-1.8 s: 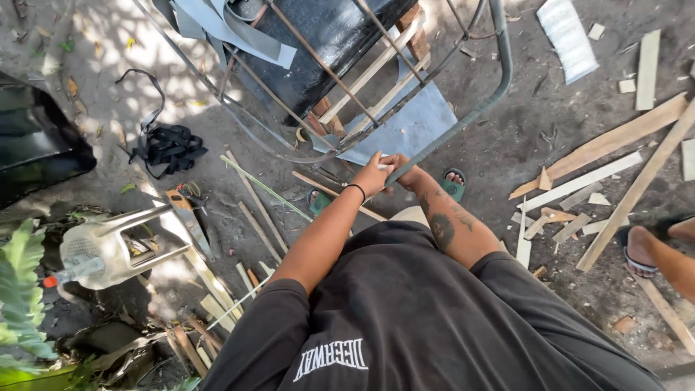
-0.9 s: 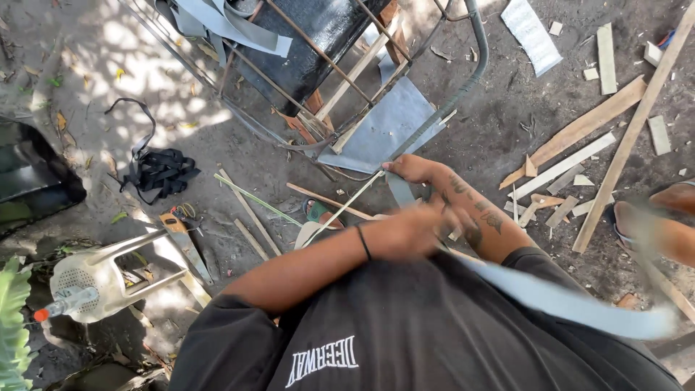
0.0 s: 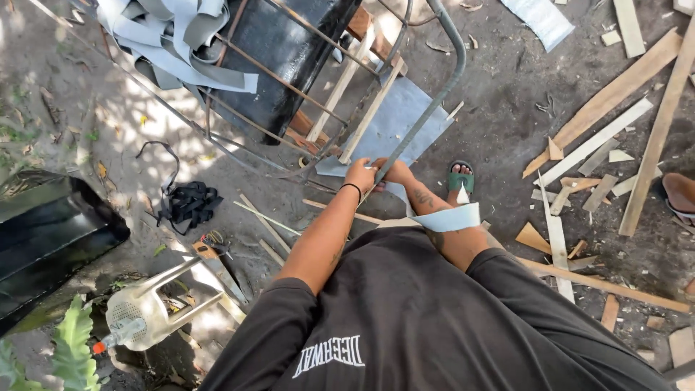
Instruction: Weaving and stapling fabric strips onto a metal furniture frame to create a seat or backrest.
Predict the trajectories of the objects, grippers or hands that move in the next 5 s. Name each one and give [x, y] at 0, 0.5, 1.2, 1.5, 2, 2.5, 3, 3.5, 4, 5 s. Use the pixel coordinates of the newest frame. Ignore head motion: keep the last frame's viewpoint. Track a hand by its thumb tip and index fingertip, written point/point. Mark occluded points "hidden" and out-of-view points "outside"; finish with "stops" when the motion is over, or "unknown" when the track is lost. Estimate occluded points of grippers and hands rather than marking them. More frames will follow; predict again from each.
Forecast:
grey fabric strip: [440, 219] [369, 167] [426, 281] [459, 267] [417, 261] [420, 192] [354, 187] [441, 252] [379, 204] [365, 180]
thin bamboo strip: [365, 198] [344, 226] [316, 265] [327, 250] [346, 224] [368, 199] [359, 209] [351, 219] [342, 230] hidden
left hand: [382, 169]/[371, 163] [369, 175]/[356, 162] [406, 378]/[440, 379] [376, 219]/[376, 187] [374, 189]/[368, 170] [372, 174]/[358, 160] [376, 201]/[375, 194] [371, 221]/[368, 189] [366, 208]/[356, 205] [380, 201]/[393, 197]
right hand: [376, 179]/[371, 172] [383, 179]/[366, 202] [374, 182]/[384, 200] [377, 181]/[385, 193] [381, 201]/[384, 210] [383, 189]/[386, 185] [376, 173]/[377, 196] [380, 182]/[386, 187] [381, 200]/[387, 205] [377, 175]/[372, 197]

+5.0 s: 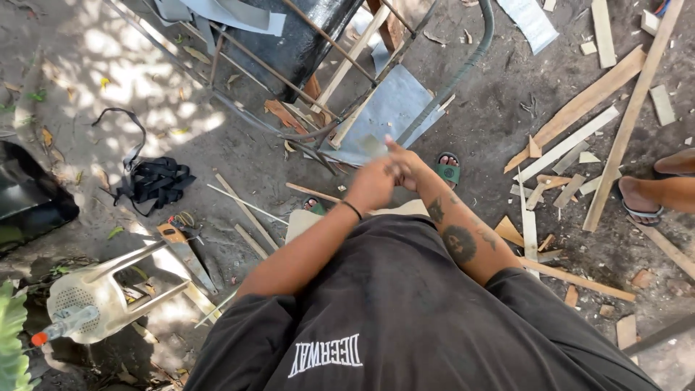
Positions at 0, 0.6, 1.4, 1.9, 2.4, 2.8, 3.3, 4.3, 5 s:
grey fabric strip: [375, 147] [418, 216] [384, 184] [379, 158] [362, 152] [444, 237] [379, 216] [381, 190] [405, 200]
thin bamboo strip: hidden hidden [370, 170] [356, 186] [237, 290] [280, 250] [327, 207] [301, 230] [319, 209]
left hand: [394, 167]/[408, 163] [367, 189]/[364, 160] [365, 178]/[363, 162] [375, 152]/[359, 137] [370, 155]/[365, 140] [392, 224]/[391, 196] [359, 175]/[356, 155] [387, 218]/[392, 214] [343, 188]/[340, 176]
right hand: [384, 145]/[376, 169] [380, 158]/[390, 171] [382, 176]/[383, 183] [360, 160]/[361, 163] [381, 147]/[366, 177] [367, 170]/[373, 176] [368, 179]/[371, 186] [364, 161]/[361, 184] [358, 185]/[368, 195]

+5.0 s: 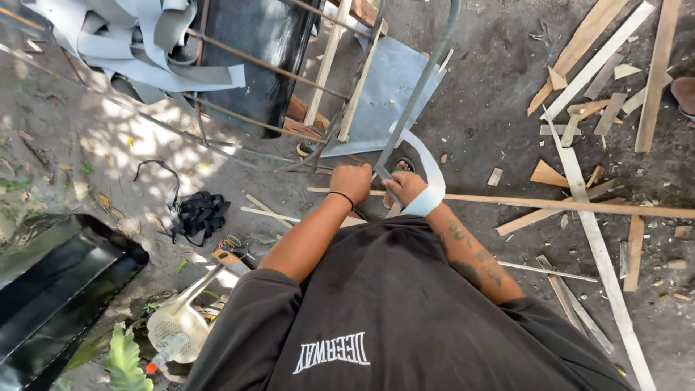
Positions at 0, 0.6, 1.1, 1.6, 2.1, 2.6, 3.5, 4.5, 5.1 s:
grey fabric strip: [432, 182] [398, 159] [401, 152] [367, 149] [431, 238] [409, 259] [366, 127] [379, 180] [359, 145]
thin bamboo strip: [349, 217] [360, 196] [355, 203] [344, 202] [334, 202] [368, 179] [338, 193] [361, 177] [332, 191]
left hand: [367, 187]/[361, 176] [381, 155]/[374, 172] [374, 159]/[367, 173] [373, 166]/[367, 150] [387, 236]/[383, 210] [357, 185]/[356, 177] [372, 158]/[365, 167] [351, 185]/[357, 173] [382, 165]/[363, 180]
right hand: [382, 180]/[394, 186] [368, 153]/[363, 152] [391, 187]/[390, 187] [387, 150]/[376, 172] [368, 163]/[374, 172] [380, 183]/[383, 190] [372, 173]/[371, 176] [376, 187]/[376, 197] [370, 170]/[366, 175]

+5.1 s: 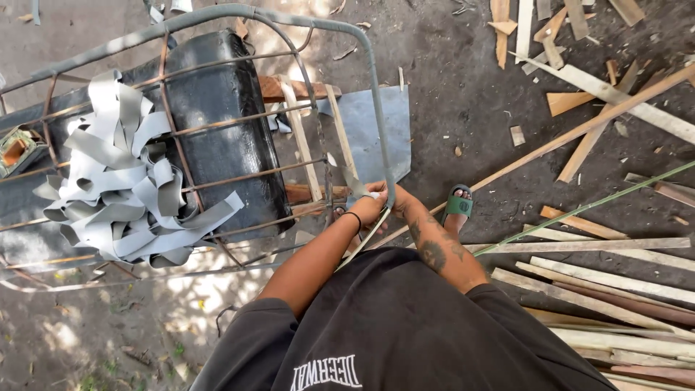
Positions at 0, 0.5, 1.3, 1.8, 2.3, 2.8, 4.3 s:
grey fabric strip: [362, 189] [394, 199] [421, 260] [384, 203] [377, 188] [415, 247] [373, 191]
thin bamboo strip: [363, 241] [359, 243] [355, 247] [359, 230] [382, 215] [359, 234] [364, 237]
left hand: [390, 192]/[384, 215] [391, 213]/[398, 205] [386, 197]/[383, 220] [385, 194]/[386, 220] [381, 195]/[380, 213] [412, 277]/[407, 272] [379, 200]/[372, 211]
right hand: [386, 203]/[387, 210] [396, 193]/[385, 211] [390, 211]/[396, 222] [382, 207]/[379, 208] [383, 202]/[380, 198] [382, 202]/[385, 210] [390, 196]/[381, 220]

